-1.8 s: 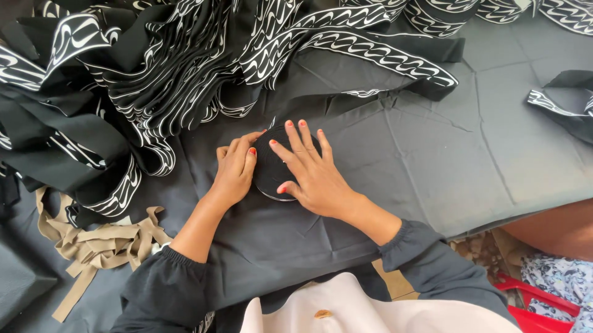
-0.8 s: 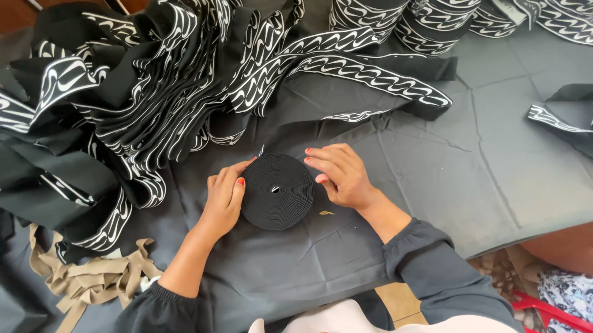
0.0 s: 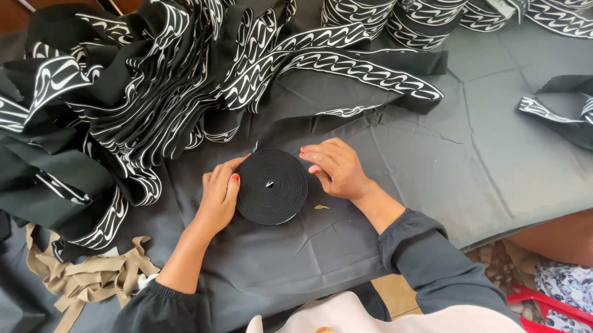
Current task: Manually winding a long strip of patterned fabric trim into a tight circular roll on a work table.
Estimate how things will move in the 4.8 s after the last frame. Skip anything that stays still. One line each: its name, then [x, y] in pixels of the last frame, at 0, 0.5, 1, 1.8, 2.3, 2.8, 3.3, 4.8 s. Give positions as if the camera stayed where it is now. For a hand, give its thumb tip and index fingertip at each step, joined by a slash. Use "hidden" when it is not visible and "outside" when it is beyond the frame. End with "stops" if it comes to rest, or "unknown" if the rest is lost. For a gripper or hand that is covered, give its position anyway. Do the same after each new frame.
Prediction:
left hand: [235, 176]/[248, 163] [235, 175]/[248, 161] [236, 175]/[249, 162] [235, 175]/[249, 161] [239, 177]/[250, 155] [245, 173]/[254, 154] [241, 175]/[250, 152] [241, 171]/[243, 150]
right hand: [310, 173]/[301, 157] [310, 165]/[299, 142] [306, 166]/[297, 148] [268, 251]/[261, 177] [269, 234]/[277, 159] [283, 240]/[262, 173] [276, 227]/[258, 191] [275, 217]/[264, 156]

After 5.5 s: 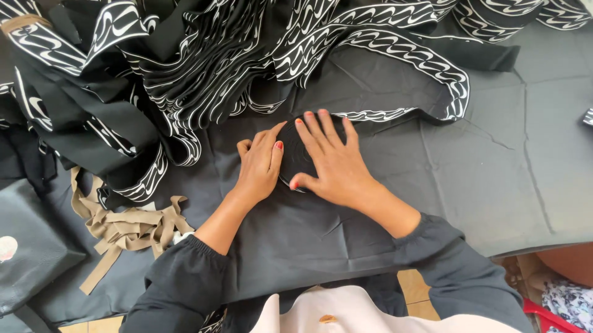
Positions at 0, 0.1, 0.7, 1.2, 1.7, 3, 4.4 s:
roll of black patterned fabric trim: [313, 154] [314, 153] [312, 162] [313, 160] [307, 148] [313, 172] [312, 167]
left hand: [279, 144]/[285, 124] [279, 144]/[285, 123] [285, 142]/[295, 133] [277, 143]/[286, 125] [276, 146]/[277, 126] [288, 149]/[298, 140] [282, 144]/[294, 140]
right hand: [289, 188]/[298, 123] [292, 210]/[307, 131] [310, 204]/[300, 158] [298, 210]/[295, 152] [320, 189]/[329, 116] [307, 198]/[300, 148] [319, 211]/[311, 137]

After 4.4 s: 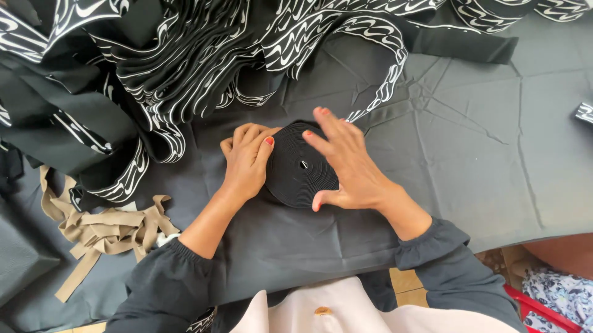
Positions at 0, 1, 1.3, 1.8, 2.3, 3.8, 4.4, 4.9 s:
roll of black patterned fabric trim: [303, 165] [304, 152] [303, 158] [302, 160] [302, 162] [300, 158] [300, 159] [300, 164]
left hand: [271, 139]/[284, 135] [267, 144]/[275, 121] [268, 146]/[277, 126] [268, 139]/[282, 125] [269, 140]/[283, 129] [273, 141]/[265, 137] [271, 142]/[280, 120] [280, 146]/[280, 132]
right hand: [310, 212]/[302, 134] [312, 207]/[320, 120] [319, 202]/[314, 119] [304, 204]/[297, 136] [297, 216]/[319, 147] [331, 192]/[326, 121] [300, 222]/[303, 133] [317, 211]/[312, 133]

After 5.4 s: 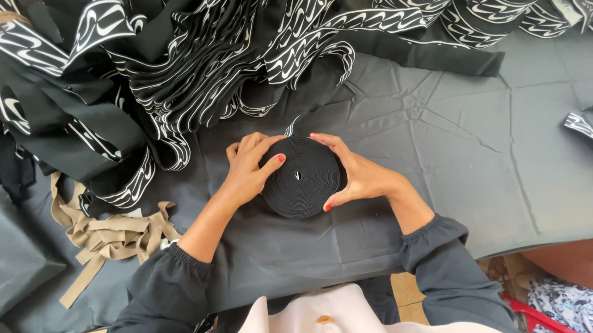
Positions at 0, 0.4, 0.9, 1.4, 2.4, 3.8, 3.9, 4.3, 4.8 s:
left hand: [284, 158]/[285, 140] [282, 155]/[286, 139] [280, 154]/[286, 137] [271, 154]/[276, 131] [274, 148]/[283, 135] [272, 151]/[284, 141] [272, 151]/[284, 141] [269, 151]/[282, 144] [269, 153]/[285, 138]
right hand: [326, 213]/[314, 136] [327, 229]/[307, 145] [321, 211]/[301, 143] [321, 227]/[315, 131] [304, 190]/[307, 128] [296, 224]/[284, 142] [281, 192]/[285, 126] [261, 213]/[272, 149] [280, 223]/[279, 166]

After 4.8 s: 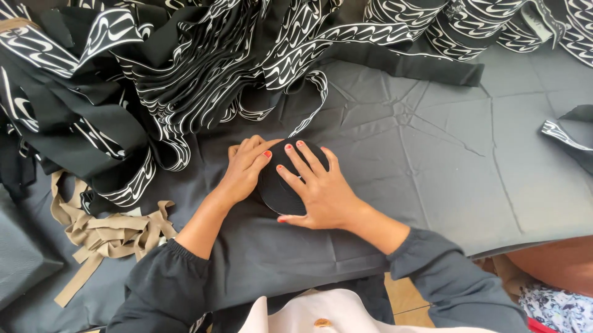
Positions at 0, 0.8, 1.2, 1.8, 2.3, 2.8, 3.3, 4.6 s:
right hand: [278, 222]/[277, 167] [265, 218]/[282, 144] [281, 219]/[272, 156] [271, 202]/[291, 133] [268, 218]/[279, 152] [287, 195]/[292, 126] [270, 220]/[274, 154] [306, 157]/[300, 128]

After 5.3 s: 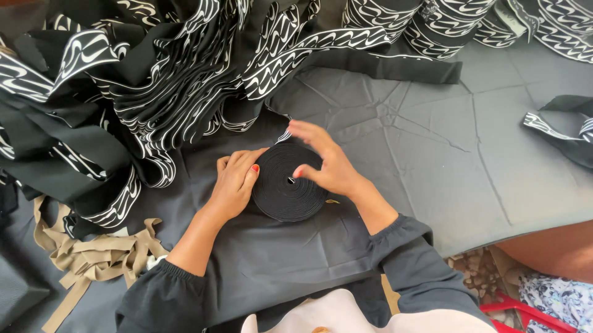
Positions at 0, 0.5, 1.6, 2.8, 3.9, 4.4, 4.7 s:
right hand: [290, 181]/[289, 130] [313, 210]/[297, 139] [268, 217]/[282, 146] [266, 236]/[264, 170] [278, 233]/[264, 160] [290, 234]/[270, 163] [272, 198]/[275, 129]

